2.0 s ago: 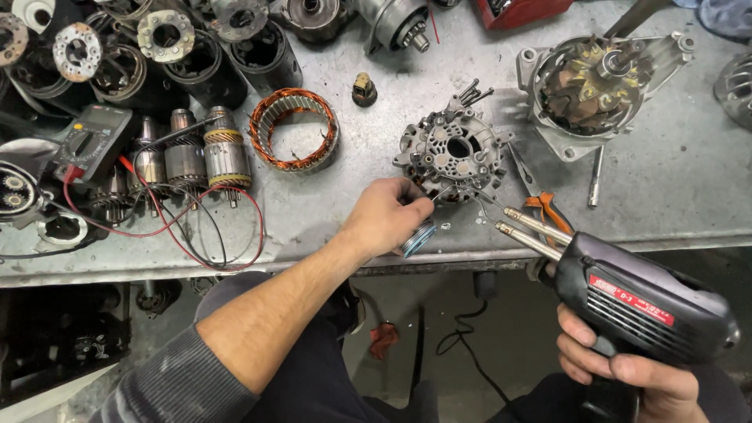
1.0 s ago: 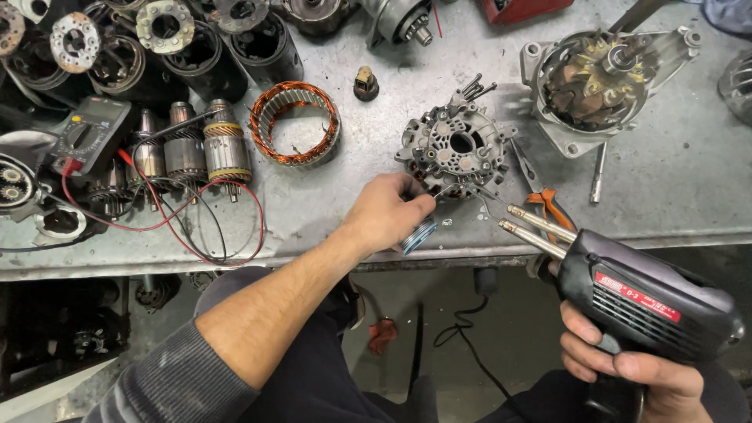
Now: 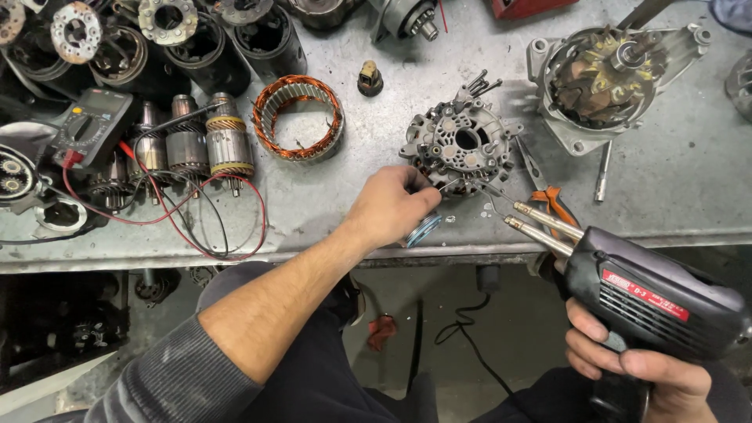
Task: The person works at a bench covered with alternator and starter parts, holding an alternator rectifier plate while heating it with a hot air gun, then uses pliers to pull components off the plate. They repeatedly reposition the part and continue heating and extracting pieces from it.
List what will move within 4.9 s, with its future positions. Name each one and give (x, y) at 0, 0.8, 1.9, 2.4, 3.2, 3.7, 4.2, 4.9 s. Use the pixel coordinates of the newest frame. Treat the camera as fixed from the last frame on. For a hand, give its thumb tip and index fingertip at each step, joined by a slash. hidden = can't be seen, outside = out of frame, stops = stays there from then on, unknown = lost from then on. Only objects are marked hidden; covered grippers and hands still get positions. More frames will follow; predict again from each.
right hand: (634, 366)/(593, 254) (635, 368)/(597, 256) (633, 368)/(585, 263) (630, 364)/(587, 258) (645, 371)/(593, 256) (634, 364)/(594, 256) (635, 367)/(573, 261) (630, 366)/(574, 265)

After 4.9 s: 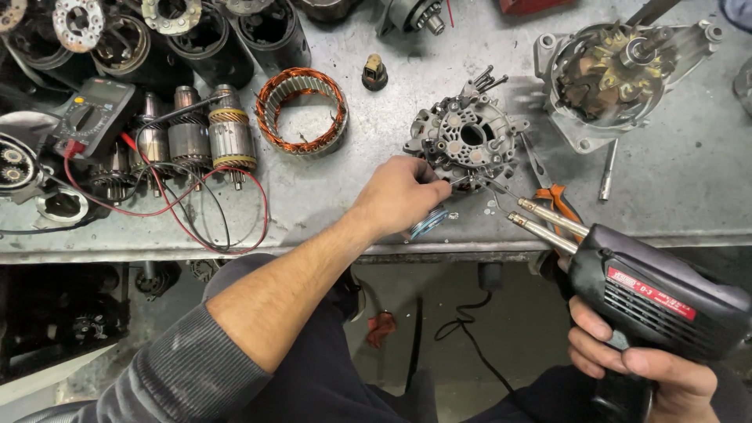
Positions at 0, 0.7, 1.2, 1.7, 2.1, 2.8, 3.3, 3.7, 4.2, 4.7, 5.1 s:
left hand: (444, 190)/(435, 196) (444, 190)/(435, 196) (444, 189)/(434, 197) (445, 187)/(435, 193) (444, 176)/(430, 176) (445, 185)/(434, 177) stops
right hand: (634, 366)/(578, 265) (638, 368)/(600, 257) (637, 370)/(592, 260) (640, 370)/(587, 266) (634, 365)/(592, 259) (640, 370)/(598, 256) (641, 367)/(596, 255) (640, 367)/(580, 264) (639, 370)/(593, 259) (639, 368)/(581, 264) (642, 372)/(580, 266)

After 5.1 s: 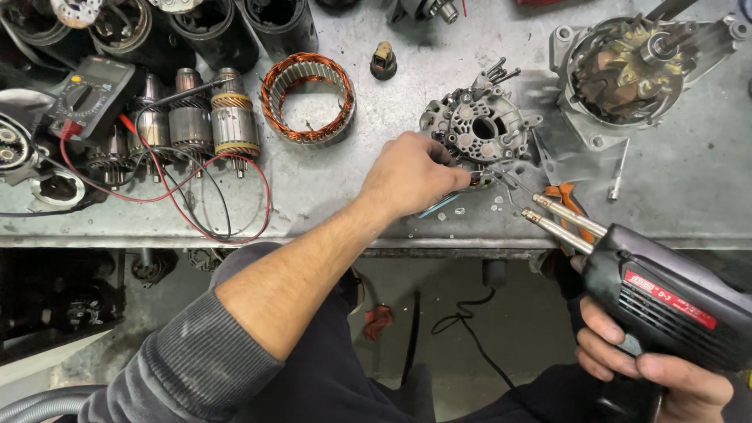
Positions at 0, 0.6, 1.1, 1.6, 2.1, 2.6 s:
black soldering gun with red label: (669, 302) (667, 302) (667, 301) (671, 303) (680, 301) (687, 323)
blue spool of solder wire: (437, 206) (438, 205) (439, 204) (438, 200) (416, 164) (360, 180)
left hand: (462, 181)/(445, 169) (462, 181)/(448, 171) (463, 180)/(449, 169) (463, 176)/(449, 167) (418, 123)/(425, 142) (364, 135)/(370, 138)
right hand: (652, 375)/(589, 265) (649, 372)/(588, 266) (651, 376)/(588, 266) (658, 373)/(605, 266) (673, 372)/(604, 290) (657, 403)/(584, 329)

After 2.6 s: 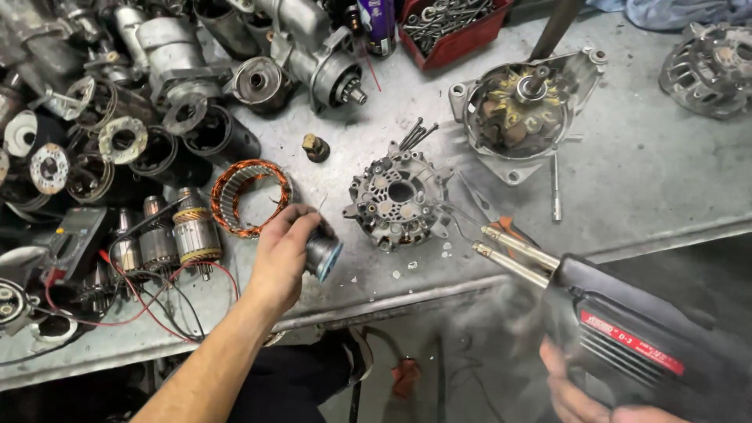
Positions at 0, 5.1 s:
black soldering gun with red label: (632, 341) (607, 325)
blue spool of solder wire: (322, 255) (352, 212)
left hand: (316, 216)/(324, 217) (377, 217)/(378, 207)
right hand: outside/(548, 361) (702, 230)/(659, 268)

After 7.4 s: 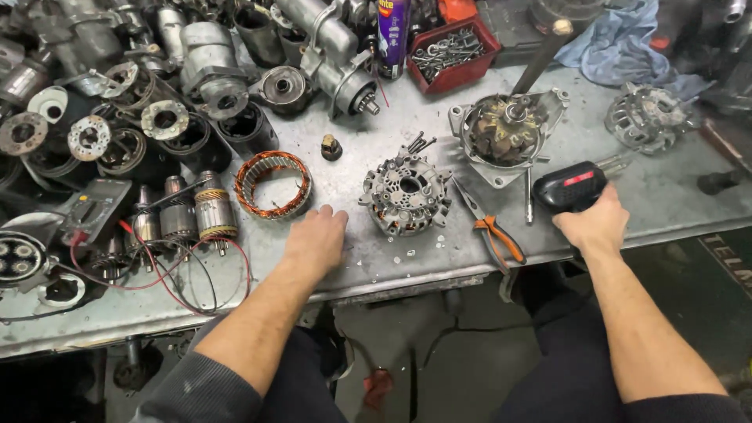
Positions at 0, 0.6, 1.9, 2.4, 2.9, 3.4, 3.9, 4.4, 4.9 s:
orange-handled needle-nose pliers: (485, 223) (485, 223) (463, 276) (456, 276) (457, 275) (453, 279) (489, 259) (486, 236) (485, 238)
left hand: (338, 245)/(338, 224) (389, 235)/(364, 172) (384, 240)/(370, 166) (385, 239)/(369, 164) stops
right hand: (557, 218)/(599, 191) (530, 222)/(563, 183) (462, 286)/(456, 293) (464, 274)/(446, 291) (472, 265)/(452, 296) (468, 268)/(446, 294) (482, 277)/(488, 271) (485, 254)/(499, 244) (480, 256)/(492, 251)

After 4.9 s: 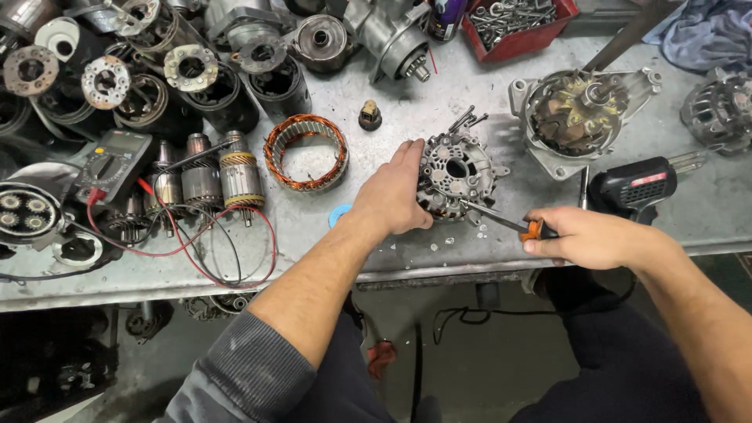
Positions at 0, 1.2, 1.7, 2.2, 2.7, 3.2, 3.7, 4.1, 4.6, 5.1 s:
blue spool of solder wire: (340, 215) (340, 215) (340, 215) (340, 215) (365, 223) (393, 232) (423, 241) (441, 249) (438, 271) (414, 271)
orange-handled needle-nose pliers: (531, 230) (529, 237) (536, 256) (525, 253) (551, 264) (528, 218) (531, 204) stops
left hand: (425, 227)/(415, 138) (427, 226)/(418, 139) (427, 225)/(420, 137) (428, 224)/(420, 137) (419, 225)/(404, 136) (355, 230)/(337, 212) (425, 258)/(398, 230) (435, 273)/(431, 217) (443, 252)/(457, 244) (428, 233)/(427, 234)
right hand: (521, 249)/(534, 244) (522, 251)/(525, 258) (542, 265)/(520, 269) (529, 262)/(513, 270) (545, 273)/(532, 276) (526, 245)/(540, 212) (475, 273)/(494, 209) (495, 238)/(496, 226) (528, 232)/(517, 214) (584, 207)/(621, 195)

